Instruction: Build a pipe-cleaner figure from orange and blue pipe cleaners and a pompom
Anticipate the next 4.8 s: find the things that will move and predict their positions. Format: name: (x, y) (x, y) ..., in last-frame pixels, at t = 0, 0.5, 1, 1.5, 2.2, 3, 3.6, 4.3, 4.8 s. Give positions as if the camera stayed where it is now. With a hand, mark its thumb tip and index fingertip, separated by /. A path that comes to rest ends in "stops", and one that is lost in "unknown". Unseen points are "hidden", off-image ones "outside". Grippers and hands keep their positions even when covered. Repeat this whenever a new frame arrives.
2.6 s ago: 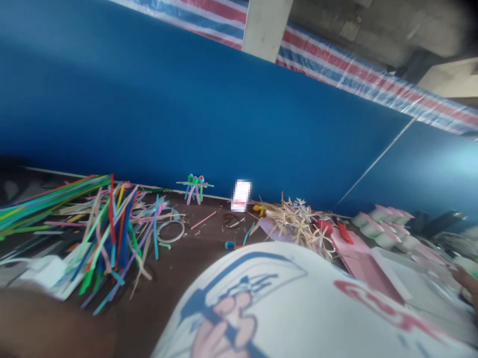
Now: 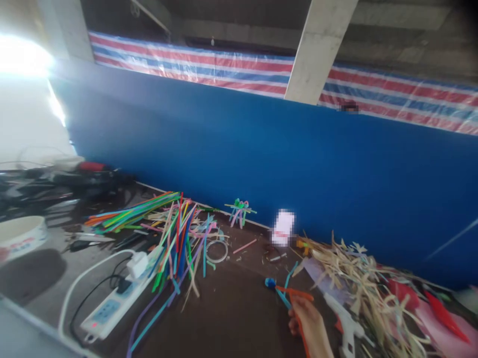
orange and blue pipe-cleaner figure: (285, 290) (282, 290) (279, 291) (285, 292) (280, 296) (280, 297) (279, 316) (280, 294) (276, 305)
right hand: (291, 298)/(292, 298) (289, 295)/(289, 296) (290, 299)/(287, 298) (286, 299)/(283, 299) (286, 315)/(280, 309) (287, 316)/(279, 308) (281, 307)/(281, 309) (275, 302)/(277, 308) (282, 313)/(277, 313)

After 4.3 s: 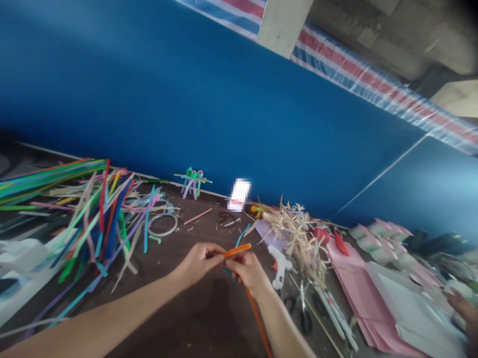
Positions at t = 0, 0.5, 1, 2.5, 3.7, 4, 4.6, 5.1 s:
orange and blue pipe-cleaner figure: (230, 254) (226, 263) (234, 271) (224, 274) (227, 257) (226, 260) (230, 280) (229, 259)
left hand: (225, 256)/(229, 259) (221, 261)/(225, 263) (225, 270)/(226, 275) (218, 273)/(219, 277) (220, 260)/(226, 260) (217, 262)/(221, 265) (220, 276)/(224, 281) (225, 262)/(227, 265)
right hand: (225, 261)/(227, 265) (230, 268)/(226, 269) (230, 263)/(233, 267) (230, 268)/(228, 270) (224, 267)/(218, 267) (226, 274)/(219, 273) (227, 270)/(227, 271) (225, 266)/(223, 271)

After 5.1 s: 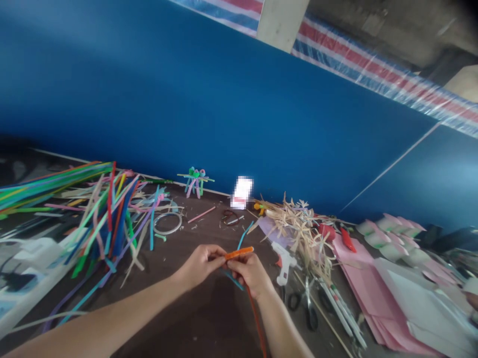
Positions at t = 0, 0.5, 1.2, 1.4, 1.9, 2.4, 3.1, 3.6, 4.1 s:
orange and blue pipe-cleaner figure: (232, 256) (232, 254) (225, 255) (224, 257) (223, 261) (219, 262) (224, 255) stops
left hand: (228, 258)/(230, 262) (224, 264)/(232, 259) (223, 257)/(225, 253) (223, 257)/(225, 255) (222, 261)/(225, 262) (221, 265)/(225, 267) (226, 256)/(227, 256) (222, 255)/(223, 263) (224, 260)/(223, 264)
right hand: (229, 263)/(226, 267) (228, 257)/(227, 266) (230, 258)/(226, 268) (227, 265)/(223, 266) (228, 273)/(222, 271) (233, 271)/(228, 273) (228, 259)/(224, 256) (230, 258)/(226, 259) (231, 260)/(230, 272)

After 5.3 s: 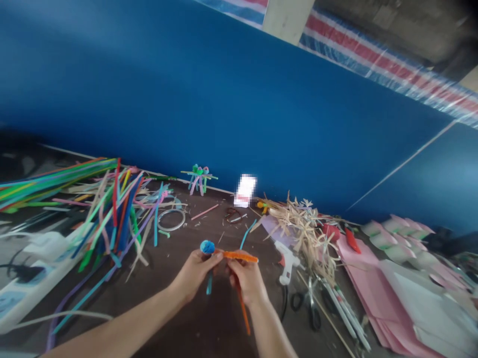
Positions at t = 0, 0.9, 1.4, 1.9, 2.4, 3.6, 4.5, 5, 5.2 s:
orange and blue pipe-cleaner figure: (226, 255) (226, 273) (226, 257) (229, 254) (228, 256) (228, 257) (229, 262) (228, 260) (223, 268)
left hand: (224, 255)/(223, 261) (226, 272)/(224, 276) (226, 256)/(224, 263) (226, 254)/(225, 255) (224, 254)/(223, 256) (225, 256)/(225, 257) (226, 263)/(225, 262) (227, 260)/(225, 264) (228, 275)/(225, 278)
right hand: (226, 257)/(227, 262) (232, 266)/(232, 266) (227, 259)/(224, 269) (237, 254)/(236, 268) (233, 265)/(227, 267) (228, 258)/(224, 272) (230, 258)/(231, 270) (232, 268)/(231, 279) (238, 267)/(237, 274)

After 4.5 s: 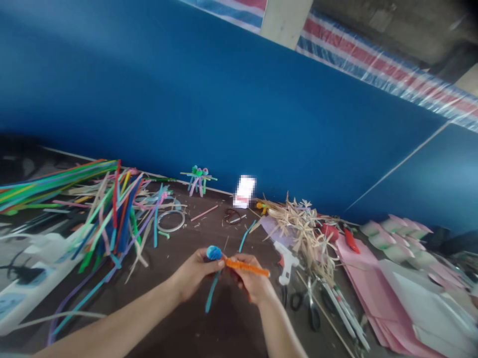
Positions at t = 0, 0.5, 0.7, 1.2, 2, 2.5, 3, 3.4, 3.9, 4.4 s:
orange and blue pipe-cleaner figure: (228, 262) (228, 260) (222, 268) (227, 260) (226, 270) (225, 262) (224, 263) (226, 275) (228, 261) (227, 259)
left hand: (226, 263)/(224, 263) (226, 261)/(224, 264) (228, 274)/(224, 278) (225, 258)/(224, 259) (225, 269)/(224, 270) (224, 258)/(220, 262) (226, 263)/(224, 269) (226, 272)/(222, 274) (226, 260)/(222, 260) (224, 257)/(221, 259)
right hand: (229, 258)/(230, 270) (231, 268)/(230, 279) (237, 267)/(236, 274) (223, 264)/(221, 278) (230, 263)/(234, 270) unknown

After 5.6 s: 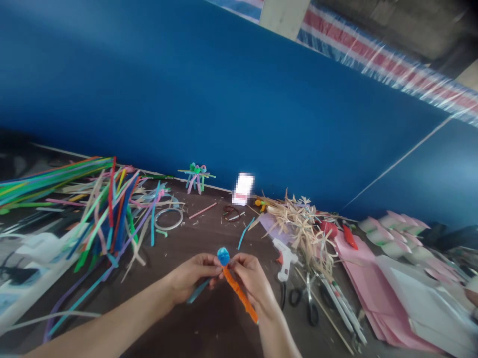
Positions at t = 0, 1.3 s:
orange and blue pipe-cleaner figure: (226, 271) (230, 252)
left hand: (225, 271)/(223, 273) (215, 279)/(224, 266)
right hand: (228, 260)/(229, 269) (241, 250)/(242, 255)

